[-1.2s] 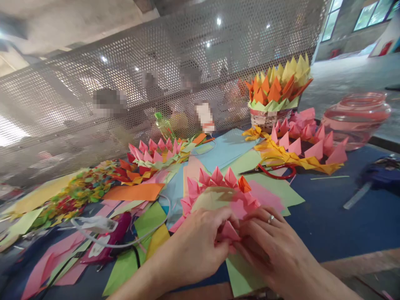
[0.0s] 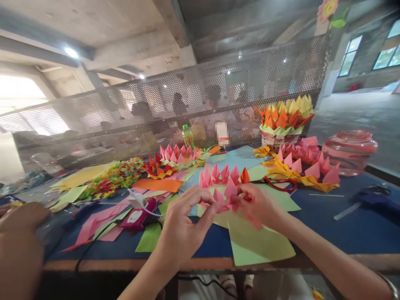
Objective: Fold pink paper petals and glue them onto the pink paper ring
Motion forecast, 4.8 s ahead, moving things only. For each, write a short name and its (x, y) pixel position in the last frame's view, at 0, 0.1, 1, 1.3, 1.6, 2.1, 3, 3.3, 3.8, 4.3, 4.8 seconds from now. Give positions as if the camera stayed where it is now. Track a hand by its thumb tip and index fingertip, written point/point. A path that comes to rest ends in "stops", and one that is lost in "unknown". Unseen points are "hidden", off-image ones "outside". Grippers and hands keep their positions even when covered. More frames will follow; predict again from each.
pink paper petal ring: (224, 188) (216, 186) (215, 169) (214, 170) (214, 171) (215, 172) (210, 172) (210, 176) (206, 181) (209, 181) (209, 179)
left hand: (214, 205)/(215, 209) (208, 206)/(209, 214) (218, 177)/(217, 178) (215, 177)/(214, 177) (216, 178)/(215, 179) (218, 182)/(217, 181) (206, 176)/(203, 181) (207, 185)/(201, 184) (201, 195)/(197, 195) (196, 197)/(196, 195) (202, 191)/(202, 190)
right hand: (233, 198)/(236, 205) (230, 190)/(234, 197) (221, 178)/(222, 177) (218, 181)/(218, 180) (216, 183)/(217, 181) (218, 186)/(217, 185) (233, 166)/(233, 163) (233, 164)/(235, 161) (235, 162)/(233, 164) (229, 168)/(230, 173) (224, 177)/(224, 183)

